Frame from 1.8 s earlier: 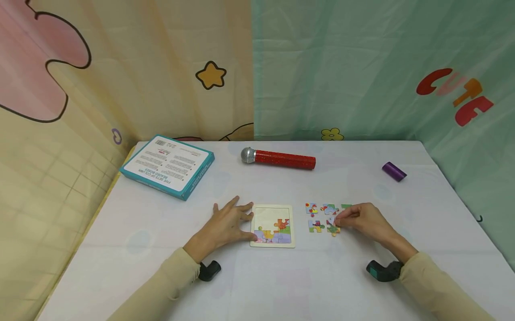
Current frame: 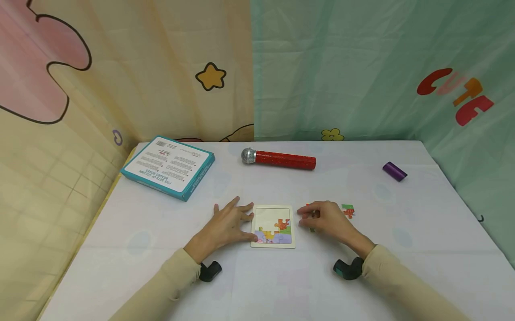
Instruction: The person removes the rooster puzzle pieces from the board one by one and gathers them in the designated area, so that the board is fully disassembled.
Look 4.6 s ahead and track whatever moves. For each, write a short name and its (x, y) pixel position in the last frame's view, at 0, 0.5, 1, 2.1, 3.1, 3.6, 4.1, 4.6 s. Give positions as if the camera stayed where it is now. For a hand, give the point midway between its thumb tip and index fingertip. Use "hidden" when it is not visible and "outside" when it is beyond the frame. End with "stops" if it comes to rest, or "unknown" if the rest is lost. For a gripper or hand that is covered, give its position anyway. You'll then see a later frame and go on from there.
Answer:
orange and green puzzle piece: (282, 225) (282, 225) (282, 225) (283, 225) (310, 224) (349, 226) stops
right hand: (299, 220) (285, 226) (285, 228) (287, 225) (312, 220) (351, 220) (353, 224) (343, 216)

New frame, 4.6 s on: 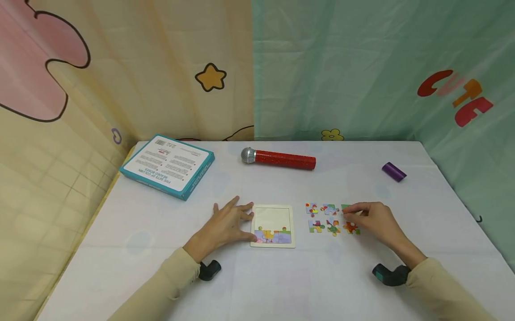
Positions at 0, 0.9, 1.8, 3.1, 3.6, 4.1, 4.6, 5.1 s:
purple and pink corner puzzle piece: (260, 236) (260, 236) (261, 236) (284, 239) (316, 246) (318, 247) (319, 247) hidden
right hand: (342, 216) (268, 233) (263, 237) (288, 236) (319, 242) (321, 243) (320, 242) (292, 233)

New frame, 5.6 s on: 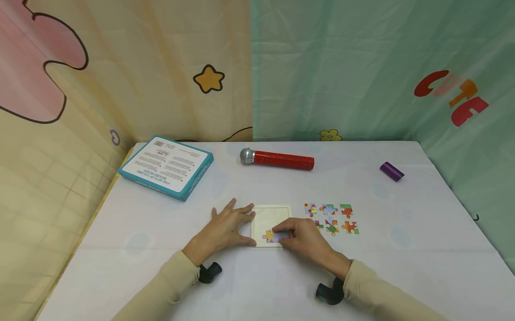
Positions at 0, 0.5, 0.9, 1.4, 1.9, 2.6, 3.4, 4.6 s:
yellow and purple puzzle piece: (270, 236) (270, 237) (271, 236) (270, 237) (290, 238) (338, 248) hidden hidden
right hand: (276, 238) (276, 237) (274, 235) (274, 236) (296, 236) (343, 244) (314, 232) unknown

